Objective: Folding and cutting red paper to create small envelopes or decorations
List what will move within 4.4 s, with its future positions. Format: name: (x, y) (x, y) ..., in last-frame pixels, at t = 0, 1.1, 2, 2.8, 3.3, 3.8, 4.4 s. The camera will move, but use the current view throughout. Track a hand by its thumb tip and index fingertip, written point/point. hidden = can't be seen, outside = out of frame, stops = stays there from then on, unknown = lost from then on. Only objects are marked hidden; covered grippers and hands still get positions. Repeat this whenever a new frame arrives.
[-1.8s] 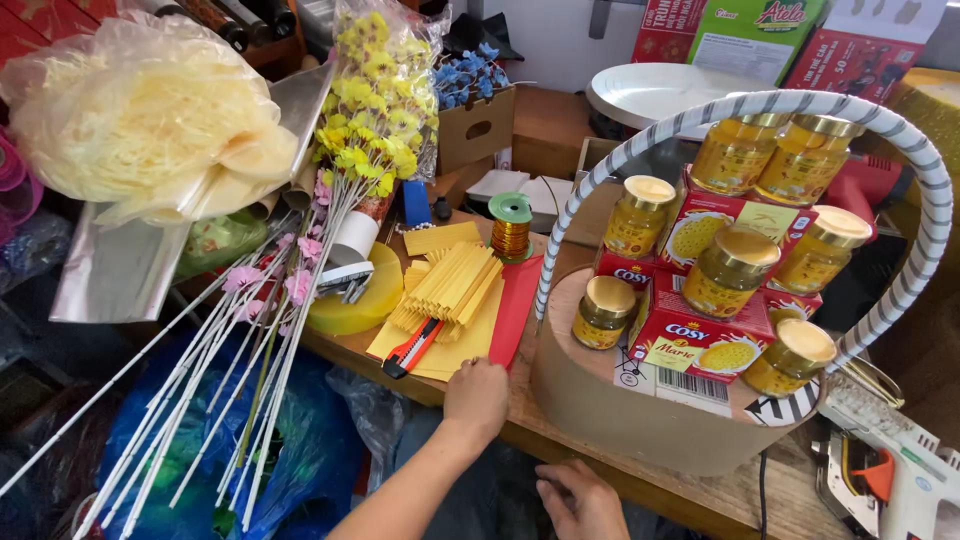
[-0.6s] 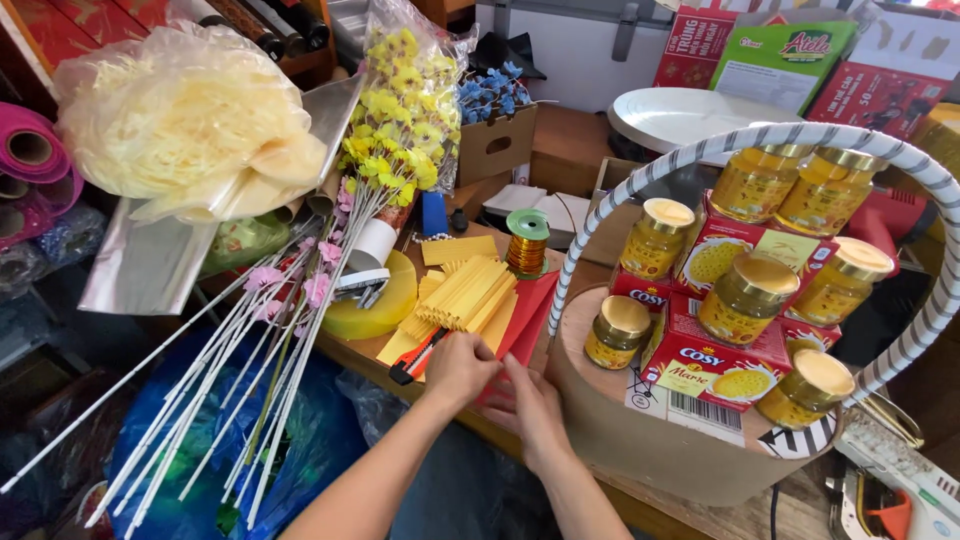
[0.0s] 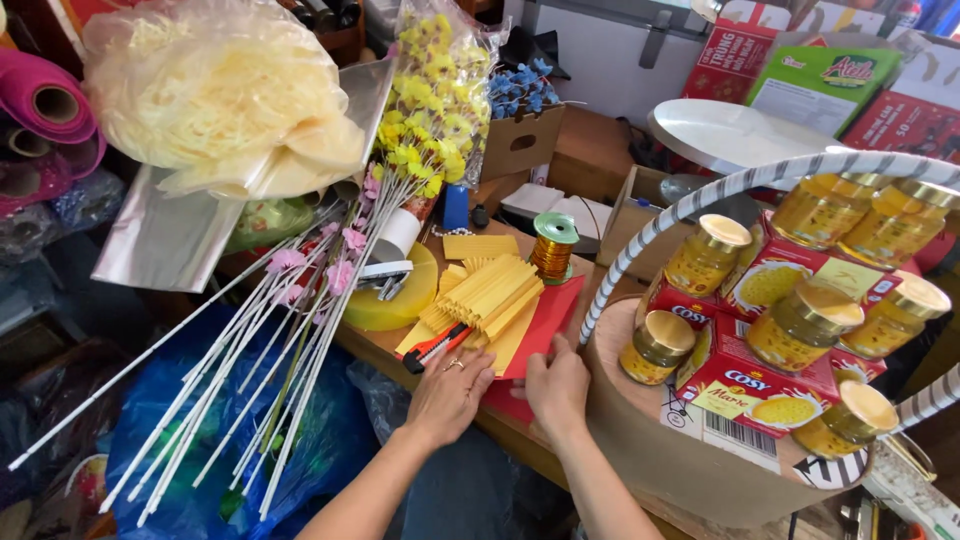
red paper sheet: (540, 330) (639, 523) outside outside outside outside outside
left hand: (492, 373)/(496, 356) outside/(553, 531) outside outside outside outside outside

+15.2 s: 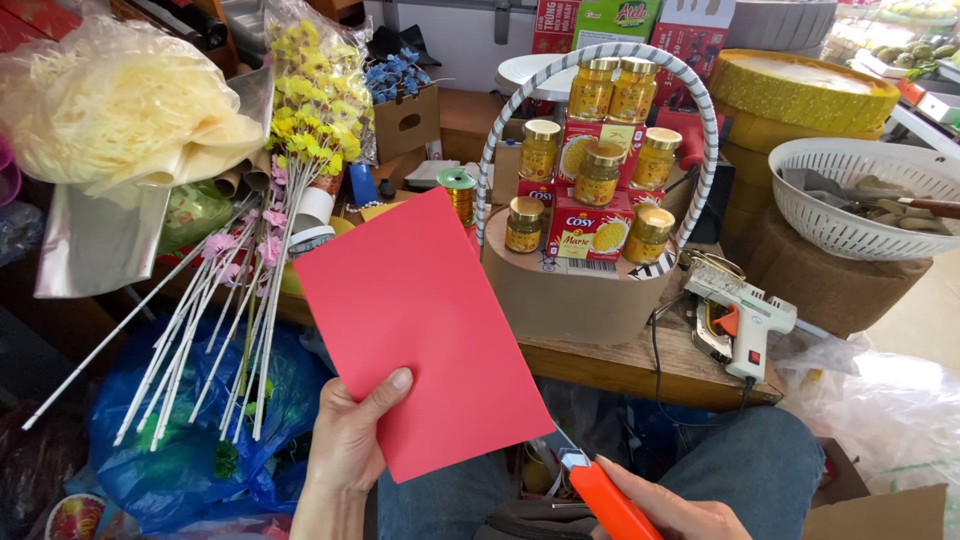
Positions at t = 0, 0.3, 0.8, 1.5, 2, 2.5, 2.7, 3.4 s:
red paper sheet: (422, 333) (422, 336) (404, 333) (391, 364) (400, 365) (411, 369) (413, 375) (441, 335)
orange utility knife: (598, 492) (599, 495) (575, 479) (509, 417) (505, 421) (511, 424) (512, 420) (568, 395)
left hand: (405, 377)/(405, 355) (403, 380)/(404, 360) (389, 375)/(390, 356) (385, 372)/(380, 366) (381, 369)/(335, 382) (376, 354)/(353, 359) (384, 362)/(378, 354) (430, 334)/(435, 326)
right hand: outside/(598, 449) outside/(597, 457) (586, 524)/(568, 443) (507, 426)/(492, 402) (503, 430)/(489, 399) (510, 434)/(498, 402) (517, 441)/(507, 405) (572, 406)/(546, 376)

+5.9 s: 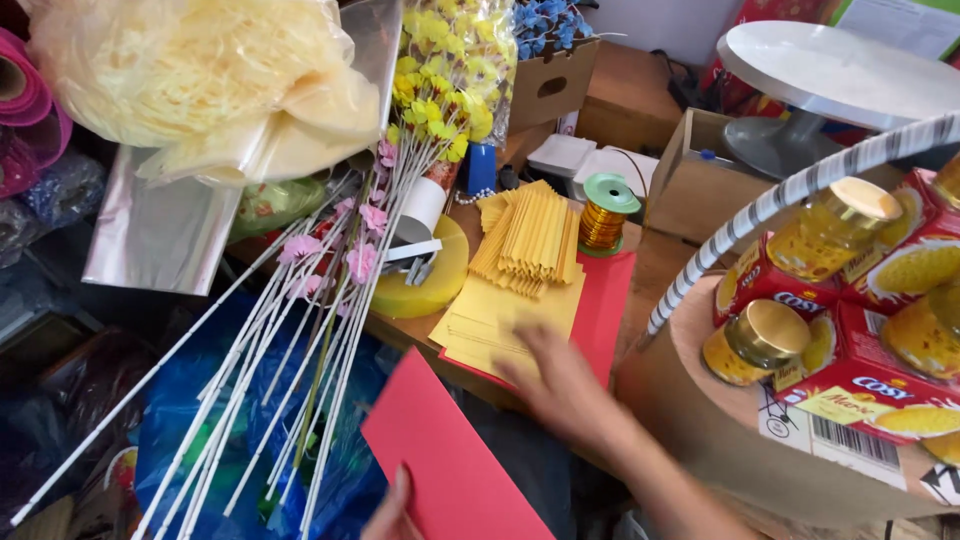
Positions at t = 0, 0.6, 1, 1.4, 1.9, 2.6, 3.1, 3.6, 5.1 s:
red paper sheet: (450, 465) (483, 367) (522, 362) (505, 348) (510, 351) (507, 362) (542, 386) (521, 372) (517, 377)
orange utility knife: hidden (620, 487) (654, 516) (646, 534) (626, 513) (627, 491) (631, 508) (627, 501) (626, 491)
left hand: (403, 464)/(430, 442) (448, 328)/(451, 324) (521, 380)/(484, 340) (534, 441)/(536, 372) (540, 440)/(534, 387) (542, 417)/(544, 422) (554, 434)/(547, 472) (569, 359)/(552, 324) (561, 364)/(551, 330)
right hand: (499, 363)/(509, 330) outside outside outside/(657, 527) outside/(632, 492) (631, 536)/(630, 468) outside/(639, 485) outside/(636, 477) (636, 536)/(639, 477)

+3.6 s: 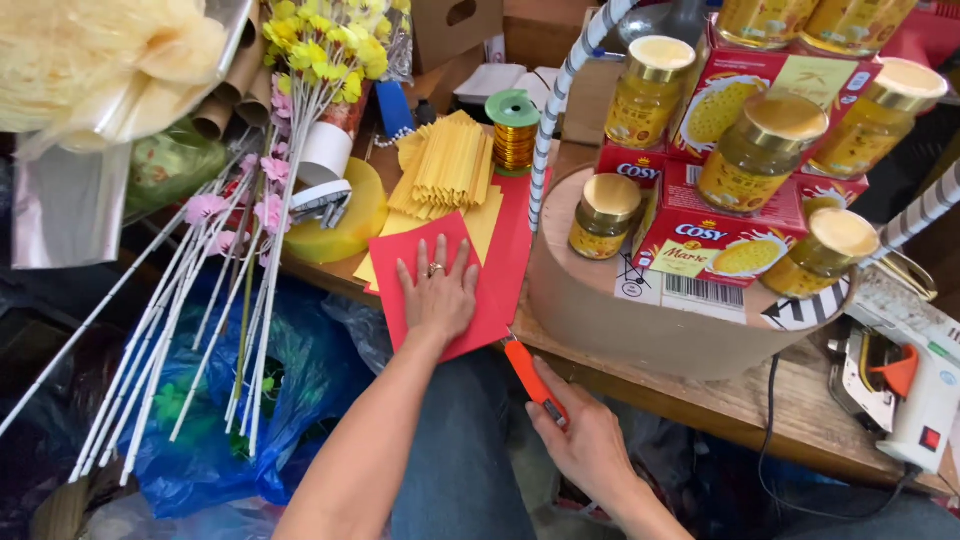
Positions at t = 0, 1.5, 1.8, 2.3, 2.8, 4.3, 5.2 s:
red paper sheet: (437, 288) (434, 293) (433, 292) (432, 290) (432, 294) (424, 309) (422, 310)
orange utility knife: (530, 378) (528, 369) (525, 364) (522, 355) (515, 342) (493, 329) (482, 308)
left hand: (476, 268)/(464, 241) (469, 274)/(463, 246) (470, 274)/(463, 246) (470, 274)/(463, 246) (469, 275)/(462, 247) (461, 292)/(461, 265) (460, 293)/(460, 266)
right hand: (534, 409)/(538, 357) (536, 403)/(541, 357) (533, 397)/(538, 352) (527, 385)/(532, 345) (519, 368)/(525, 327) (491, 357)/(502, 318) (482, 332)/(494, 298)

